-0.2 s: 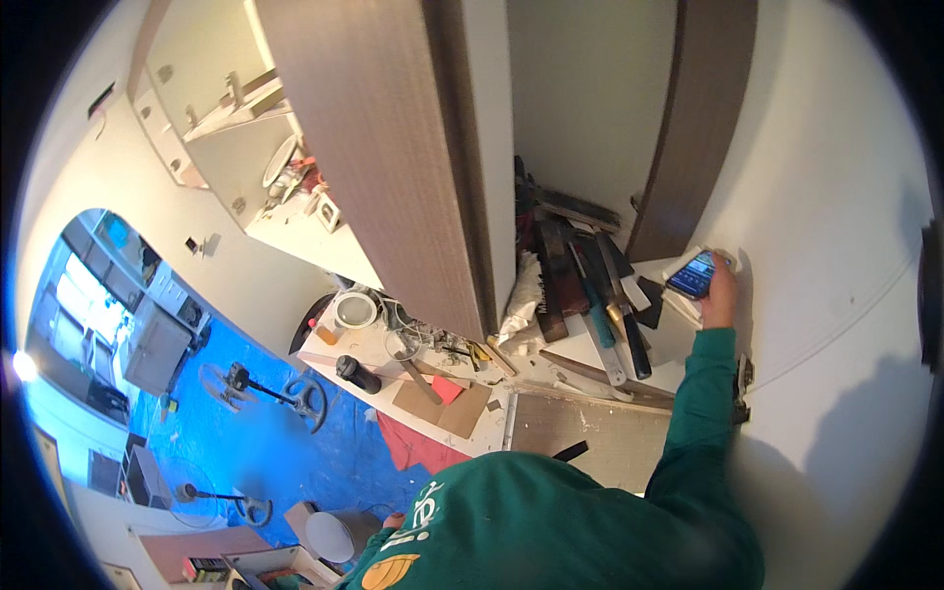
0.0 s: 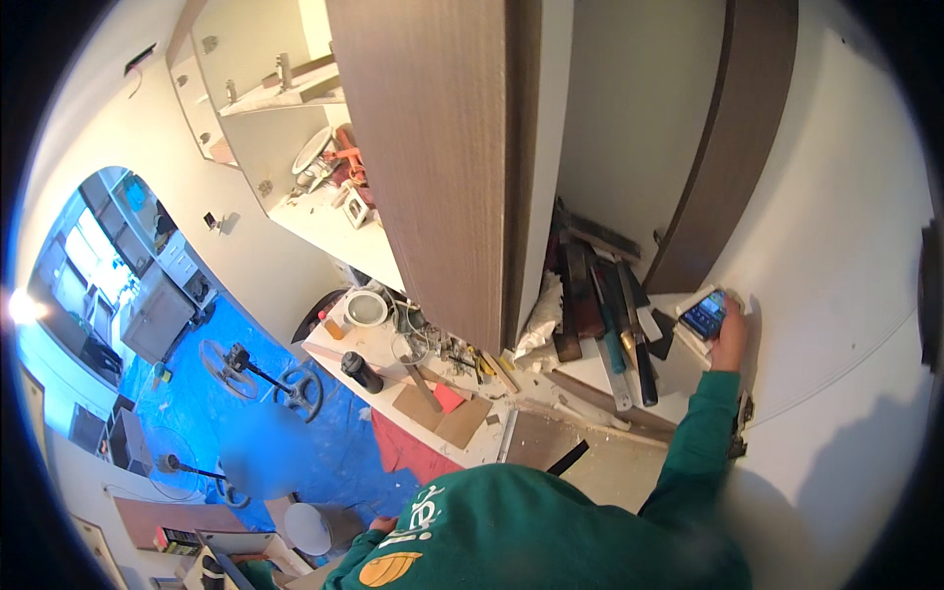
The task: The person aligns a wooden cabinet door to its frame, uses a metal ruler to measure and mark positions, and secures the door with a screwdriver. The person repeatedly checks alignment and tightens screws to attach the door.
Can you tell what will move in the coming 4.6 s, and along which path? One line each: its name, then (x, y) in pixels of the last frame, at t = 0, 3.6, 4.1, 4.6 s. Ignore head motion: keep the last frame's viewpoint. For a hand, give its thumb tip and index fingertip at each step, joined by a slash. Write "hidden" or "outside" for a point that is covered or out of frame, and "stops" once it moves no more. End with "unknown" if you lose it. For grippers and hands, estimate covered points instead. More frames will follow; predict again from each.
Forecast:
right hand: (729, 295)/(721, 295) (625, 328)/(640, 310) (625, 329)/(639, 309) (627, 331)/(633, 314)

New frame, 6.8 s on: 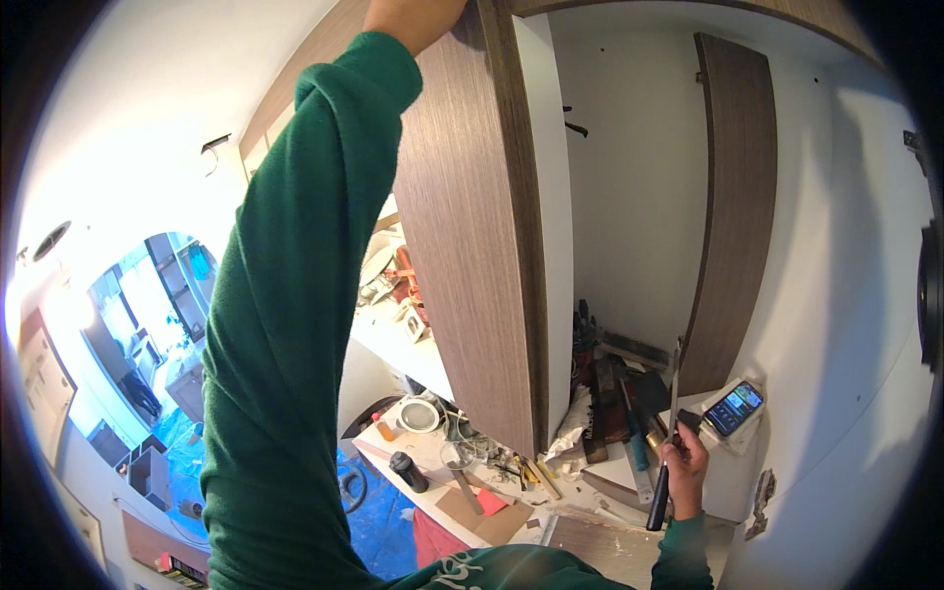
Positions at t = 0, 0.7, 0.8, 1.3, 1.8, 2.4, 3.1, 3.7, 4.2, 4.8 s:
long metal file with black handle: (671, 435) (666, 439) (668, 440) (679, 428) (710, 403) (620, 63) (560, 20) outside outside outside
wood-grain cabinet door: (466, 221) (454, 215) (455, 214) (459, 218) (456, 244) (466, 244) stops
left hand: outside outside outside (458, 7)/outside (485, 43)/outside (493, 47)/(426, 4) (480, 44)/(418, 8) (476, 43)/(415, 9) stops
right hand: (666, 443)/(673, 420) (662, 448)/(669, 424) (662, 448)/(669, 425) (672, 438)/(684, 411) (701, 415)/(709, 377) (621, 85)/(596, 16) outside (573, 21)/outside (544, 17)/outside (566, 29)/(522, 1)

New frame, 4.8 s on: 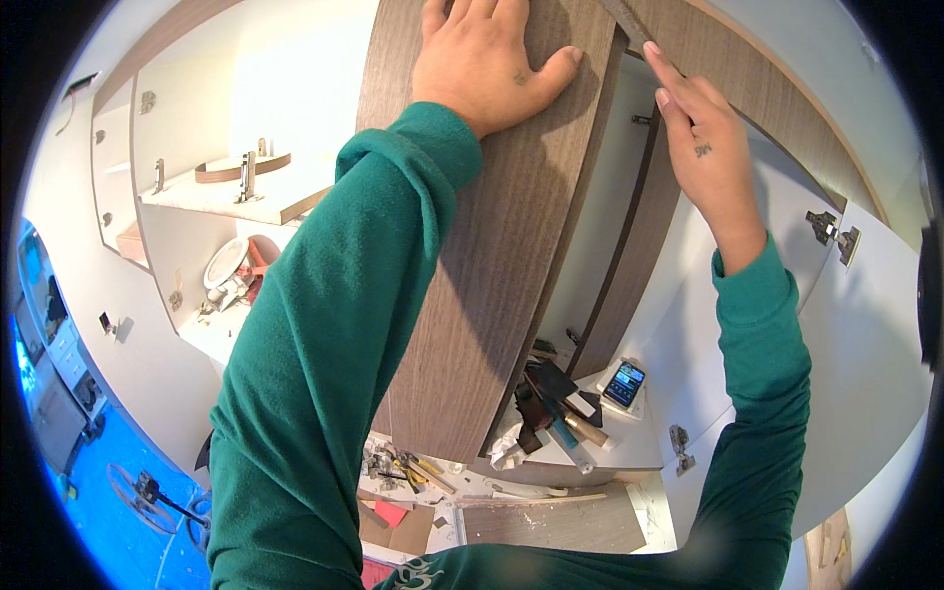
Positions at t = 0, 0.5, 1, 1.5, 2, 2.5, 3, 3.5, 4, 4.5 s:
long metal file with black handle: (645, 41) (667, 77) (673, 121) (738, 199) (732, 100) (709, 88) (652, 50) (635, 17) (685, 121) (675, 76)
right hand: (665, 92)/(645, 48) (672, 89)/(656, 46) (658, 74)/(642, 34) (686, 60)/(671, 15) (729, 96)/(717, 49) (708, 92)/(691, 43) (672, 78)/(645, 27) (668, 70)/(642, 17) (676, 94)/(656, 54) (667, 60)/(645, 13)

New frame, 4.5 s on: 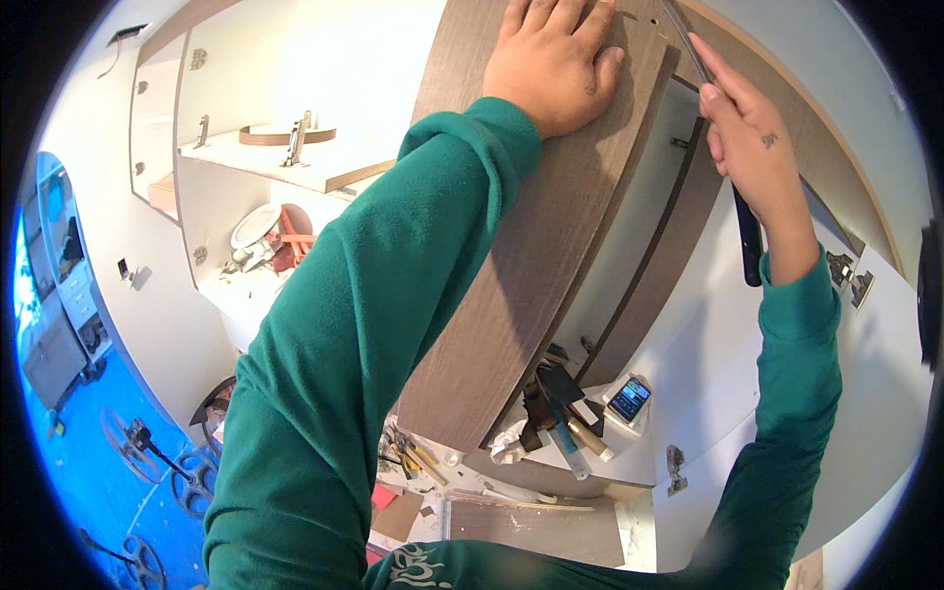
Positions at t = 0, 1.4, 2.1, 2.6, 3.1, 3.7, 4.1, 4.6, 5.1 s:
long metal file with black handle: (714, 103) (771, 177) (674, 421) (666, 412) (605, 397) (440, 184) outside outside (463, 371)
wood-grain cabinet door: (516, 251) (513, 252) (496, 265) (497, 251) (506, 199) (506, 199) (491, 214) (456, 218) (491, 288)
left hand: (613, 45)/outside (540, 1)/outside (589, 51)/(612, 25) (622, 61)/(623, 10) (598, 402)/(603, 358) (467, 162)/(477, 167) outside outside (479, 392)/(453, 345)
right hand: (708, 88)/(692, 41) (773, 180)/(770, 128) (679, 427)/(673, 398) (667, 421)/(654, 397) (618, 394)/(590, 399) (596, 246)/(585, 236) (644, 16)/outside outside (717, 265)/(700, 257)

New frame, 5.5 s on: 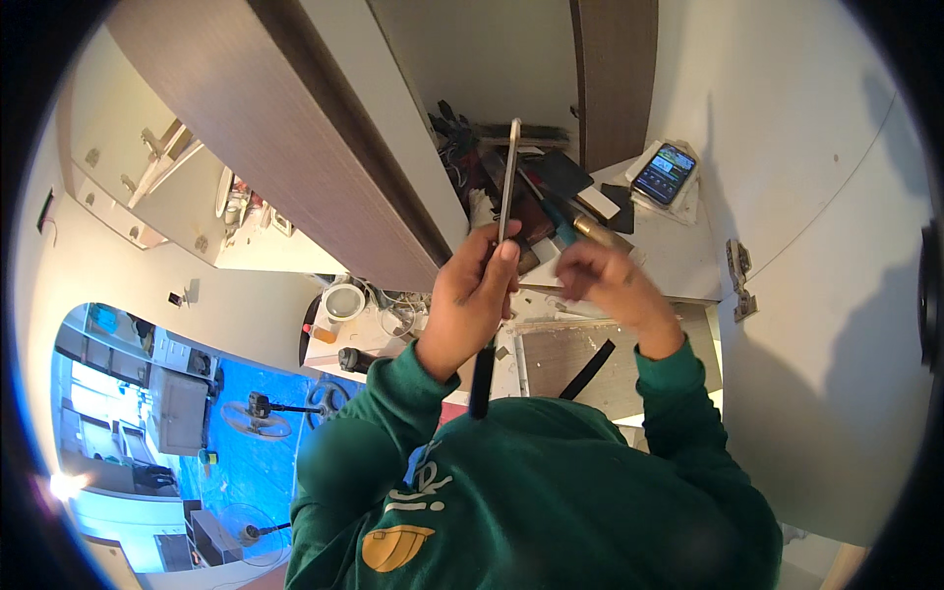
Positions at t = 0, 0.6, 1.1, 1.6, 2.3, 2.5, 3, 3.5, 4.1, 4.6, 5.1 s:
long metal file with black handle: (499, 254) (604, 171) (604, 188) (601, 187) stops
flat rusty brown tool: (516, 200) (516, 200) (516, 200) (516, 200) (516, 200) (516, 200) (516, 200) (506, 187) (515, 182) (491, 176) (483, 170)
left hand: (508, 244)/(514, 231) (509, 326)/(518, 315) (433, 381)/(449, 383) (454, 373)/(465, 376) (463, 373)/(470, 375) (466, 378)/(472, 378) (466, 380)/(475, 380) (454, 385)/(465, 384) (460, 387)/(472, 387) stops
right hand: (565, 280)/(553, 270) (616, 235)/(621, 216) (628, 220)/(629, 196) (621, 214)/(622, 197) (586, 281)/(594, 265) (588, 289)/(596, 262) (538, 247)/(553, 219) (523, 227)/(533, 201) (525, 176)/(524, 181) (504, 181)/(500, 174) (492, 194)/(494, 186)

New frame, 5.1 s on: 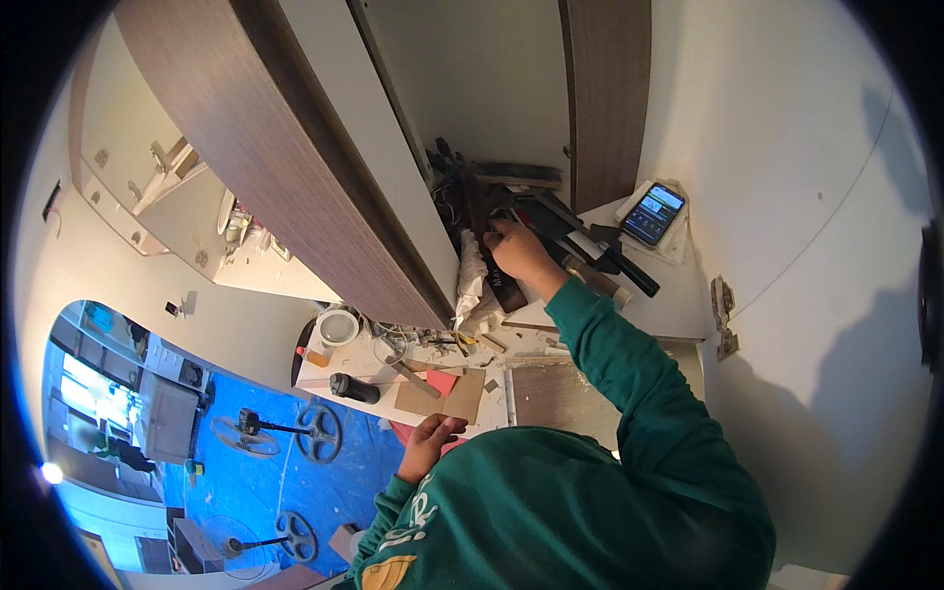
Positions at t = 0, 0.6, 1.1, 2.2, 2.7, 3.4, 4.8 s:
steel ruler: (612, 295) (537, 262) (544, 272) (593, 272) (553, 268) (450, 243) (81, 118)
left hand: (448, 419)/(461, 423) (456, 420)/(467, 423) (451, 418)/(464, 422) (495, 374)/(501, 371) (555, 263)/(564, 280) (447, 276)/(477, 264) unknown
right hand: (485, 232)/(488, 223) (565, 311)/(575, 294) (579, 323)/(582, 284) (645, 319)/(639, 289) (607, 343)/(604, 316) (605, 265)/(598, 262) (585, 276)/(580, 265)

